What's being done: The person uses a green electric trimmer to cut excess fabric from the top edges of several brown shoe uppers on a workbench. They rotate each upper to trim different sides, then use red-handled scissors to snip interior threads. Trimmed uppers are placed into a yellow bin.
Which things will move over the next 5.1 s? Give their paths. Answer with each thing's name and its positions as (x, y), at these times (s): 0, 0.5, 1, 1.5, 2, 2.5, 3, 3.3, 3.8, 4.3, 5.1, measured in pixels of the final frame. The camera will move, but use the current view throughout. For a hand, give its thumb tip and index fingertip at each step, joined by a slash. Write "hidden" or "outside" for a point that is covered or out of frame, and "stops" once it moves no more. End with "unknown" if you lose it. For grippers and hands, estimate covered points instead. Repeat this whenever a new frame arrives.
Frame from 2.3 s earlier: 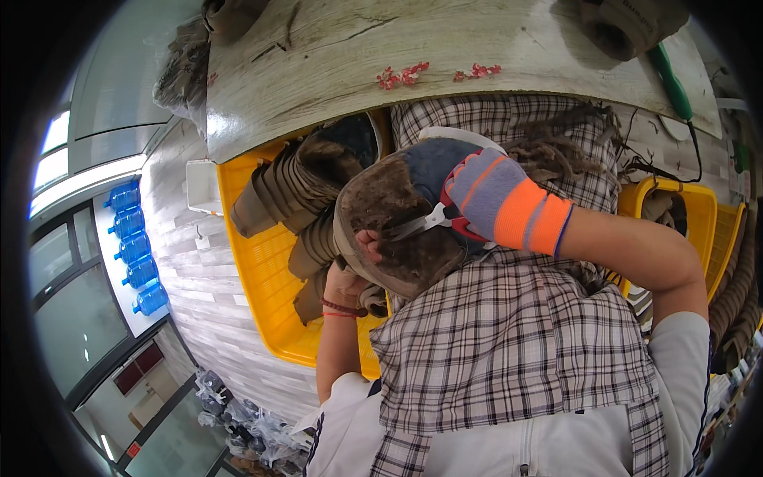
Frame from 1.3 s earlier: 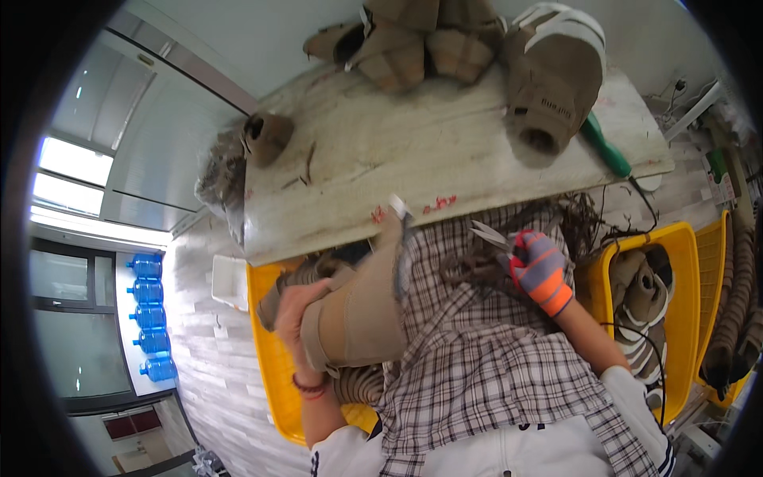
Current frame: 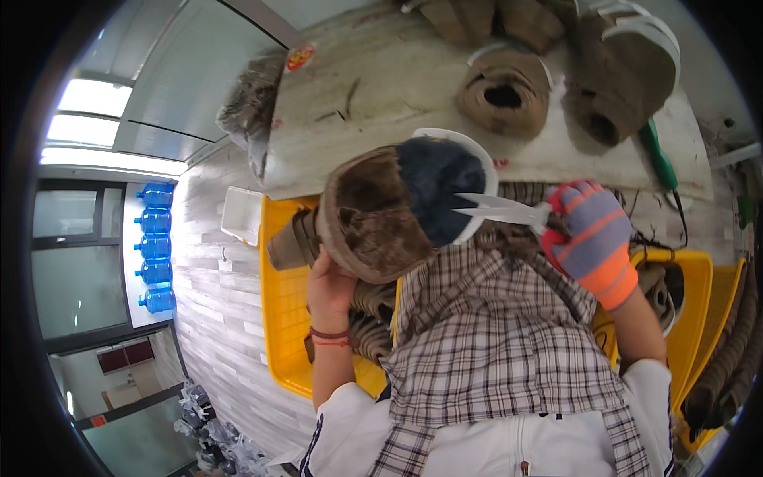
red-handled scissors: (539, 217) (457, 236) (463, 238) (456, 213) (515, 197) (555, 218) stops
brown fur-lined shoe upper: (399, 205) (431, 239) (434, 239) (437, 244) (393, 226) (518, 52) (522, 58) (523, 55) (548, 98) stops
brown fur-lined shoe upper: hidden hidden hidden hidden hidden outside outside outside outside outside (404, 203)
left hand: (318, 246)/(334, 228) (371, 266)/(384, 249) (374, 264)/(389, 248) (373, 261)/(389, 247) (317, 270)/(323, 246) (500, 98)/(509, 86) (500, 111)/(499, 73) (506, 75)/(498, 49) (521, 97)/(547, 79) outside (315, 230)/(330, 210)
right hand: (550, 228)/(558, 204) (479, 242)/(483, 225) (481, 249)/(488, 230) (478, 211)/(483, 201) (528, 210)/(537, 189) (556, 235)/(568, 225) (557, 234)/(568, 227) (553, 234)/(565, 225) (551, 231)/(564, 225) (553, 233)/(567, 225) (558, 234)/(570, 213)

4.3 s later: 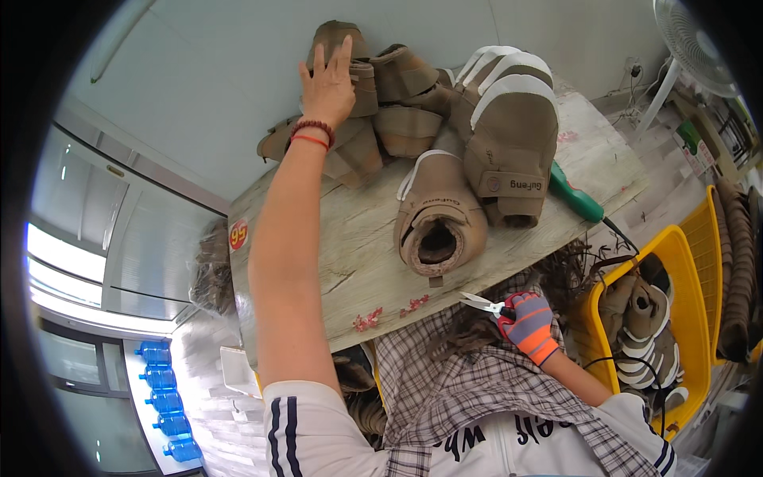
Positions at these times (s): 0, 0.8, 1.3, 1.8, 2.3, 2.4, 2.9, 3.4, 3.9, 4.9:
red-handled scissors: (498, 309) (480, 329) (417, 375) (407, 381) (422, 374) (426, 368) (430, 364) (485, 327) (484, 334) (492, 335)
brown fur-lined shoe upper: (352, 86) (362, 350) (396, 371) (396, 373) (396, 373) (395, 372) (395, 368) (321, 350) (438, 188) (444, 219)
brown fur-lined shoe upper: (352, 145) (352, 145) (352, 145) (352, 145) (352, 145) (352, 145) (352, 145) (352, 145) (352, 145) (342, 352)
left hand: (346, 85)/(350, 58) (298, 394)/(304, 375) (351, 406)/(358, 389) (351, 408)/(358, 389) (345, 408)/(356, 391) (343, 408)/(354, 389) (341, 389)/(348, 367) (296, 411)/(276, 354) (458, 239)/(436, 226) (279, 385)/(285, 366)
right hand: (501, 320)/(511, 307) (489, 337)/(490, 320) (434, 375)/(431, 361) (425, 381)/(425, 367) (439, 376)/(436, 360) (441, 373)/(438, 356) (446, 370)/(445, 353) (492, 339)/(499, 325) (491, 341)/(498, 328) (495, 348)/(500, 331)

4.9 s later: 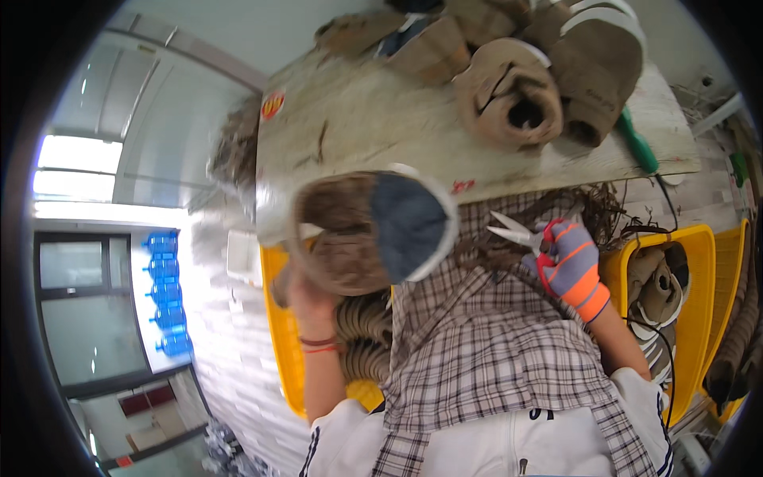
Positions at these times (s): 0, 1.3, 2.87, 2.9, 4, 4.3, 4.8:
red-handled scissors: (535, 241) (435, 261) (539, 232) (538, 232) (451, 280) (450, 282) (442, 286)
brown fur-lined shoe upper: (370, 233) (423, 270) (528, 126) stops
brown fur-lined shoe upper: (427, 50) hidden (431, 50) (428, 51) (430, 288) stops
left hand: (294, 260)/(305, 240) (380, 299)/(393, 280) (422, 55)/(417, 52) (419, 54)/(416, 54) (368, 303)/(384, 297) (367, 307)/(383, 299) (370, 311)/(384, 303)
right hand: (535, 256)/(544, 239) (461, 265)/(463, 255) (536, 251)/(545, 238) (535, 250)/(545, 237) (475, 289)/(477, 272) (469, 297)/(475, 278) (463, 292)/(467, 282)

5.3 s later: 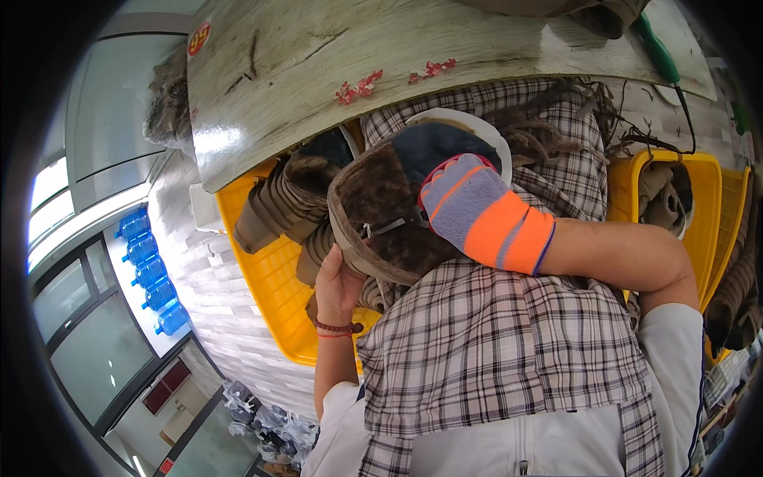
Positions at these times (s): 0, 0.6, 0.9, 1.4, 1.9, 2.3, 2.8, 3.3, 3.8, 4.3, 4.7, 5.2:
red-handled scissors: (417, 217) (419, 171) (411, 166) (411, 163) (430, 55) (376, 42) (319, 36) stops
brown fur-lined shoe upper: hidden hidden hidden hidden hidden hidden hidden outside (414, 9) (323, 15) outside outside
brown fur-lined shoe upper: hidden hidden hidden hidden hidden hidden hidden outside (382, 23) (298, 36) (290, 16) (290, 16)
brown fur-lined shoe upper: outside outside outside outside outside outside outside outside (350, 40) (279, 56) (271, 42) (271, 42)
brown fur-lined shoe upper: (403, 203) (398, 205) (397, 204) (396, 203) (305, 193) hidden hidden outside (321, 66) (261, 89) (254, 79) (254, 79)
left hand: (332, 246)/(347, 231) (323, 230)/(339, 207) (322, 226)/(338, 205) (323, 227)/(337, 208) (227, 264)/(228, 235) (297, 30)/(195, 13) outside (281, 26)/outside (317, 81)/(320, 50) (247, 94)/(242, 84) (474, 64)/(467, 26) (594, 54)/(582, 14)
right hand: (447, 211)/(450, 198) (445, 175)/(444, 152) (438, 161)/(441, 147) (440, 159)/(442, 144) (435, 70)/(449, 56) (351, 45)/(342, 29) (535, 6)/(529, 0) outside outside outside unknown

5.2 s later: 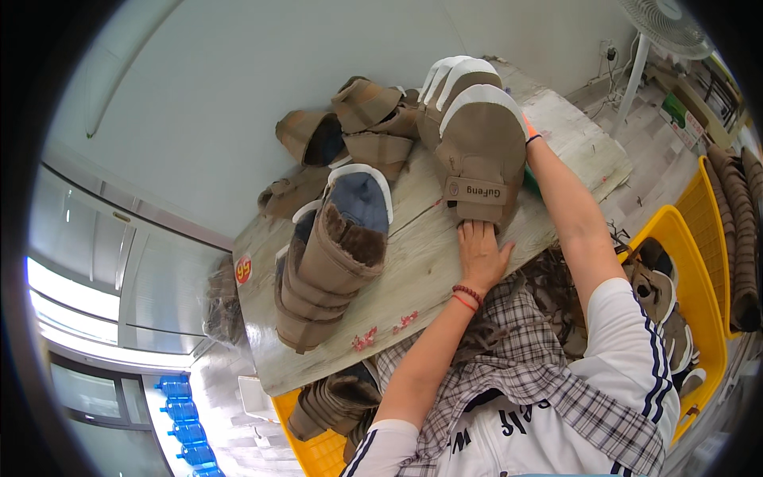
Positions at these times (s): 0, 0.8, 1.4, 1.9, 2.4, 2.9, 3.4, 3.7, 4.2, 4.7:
brown fur-lined shoe upper: (349, 229) (349, 229) (349, 229) (349, 229) (349, 229) (353, 245) (356, 240) (291, 358) hidden hidden
brown fur-lined shoe upper: (324, 270) (324, 270) (324, 270) (324, 270) (324, 270) (323, 277) (332, 268) (276, 381) hidden hidden
brown fur-lined shoe upper: (312, 293) (312, 293) (312, 293) (312, 293) (312, 293) (307, 299) (313, 290) (263, 398) hidden hidden
brown fur-lined shoe upper: (306, 312) (306, 312) (306, 312) (306, 312) (306, 312) (301, 314) (301, 304) (257, 408) hidden hidden
brown fur-lined shoe upper: (300, 333) (300, 333) (300, 333) (300, 333) (300, 333) (294, 330) (292, 316) (249, 422) outside (328, 464)
stack of nested brown shoe uppers: (477, 145) (414, 176) (447, 219) (445, 196) (418, 219) (391, 226) (355, 231) (264, 384) (336, 450) (361, 435)
left hand: (511, 244)/(492, 218) (353, 255)/(345, 238) (382, 266)/(382, 247) (385, 230)/(381, 207) (393, 250)/(367, 231) (292, 331)/(291, 320) (284, 316)/(287, 294) (244, 428)/(244, 405) outside (335, 470)/(328, 469)
right hand: (497, 88)/(477, 102) (442, 153)/(431, 154) (463, 220)/(455, 202) (454, 211)/(447, 179) (443, 216)/(443, 193) (433, 209)/(423, 185) (391, 209)/(374, 185) (305, 357)/(286, 328) (341, 460)/(338, 446) (372, 457)/(368, 438)

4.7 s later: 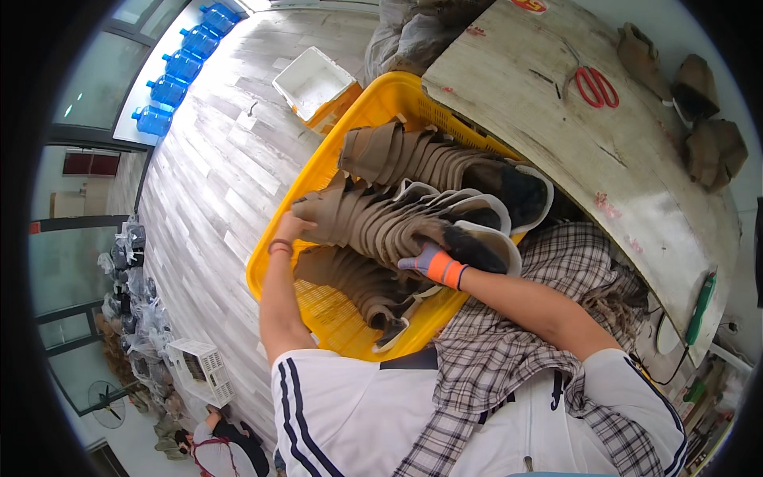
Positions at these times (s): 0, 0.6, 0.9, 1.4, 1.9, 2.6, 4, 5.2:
brown fur-lined shoe upper: (316, 212) (319, 219) (318, 214) (318, 207) (344, 195) hidden hidden hidden
stack of nested brown shoe uppers: (423, 236) (415, 244) (412, 239) (411, 241) (465, 268) hidden hidden hidden
bunch of brown shoe uppers with white trim: (649, 427) (649, 427) (649, 427) (649, 427) (649, 427) (649, 427) (588, 410) (591, 403)
left hand: (315, 225)/(306, 216) (397, 254)/(354, 233) (408, 262)/(377, 240) (314, 222)/(305, 228) (304, 171)/(289, 172) (693, 159)/(715, 152) (663, 254)/(679, 250) (636, 310)/(646, 318)
right hand: (397, 264)/(405, 238) (461, 265)/(477, 212) (448, 261)/(459, 209) (454, 271)/(464, 240) (579, 265)/(585, 240) (661, 346)/(669, 342) (598, 431)/(587, 430) (568, 416)/(566, 421)

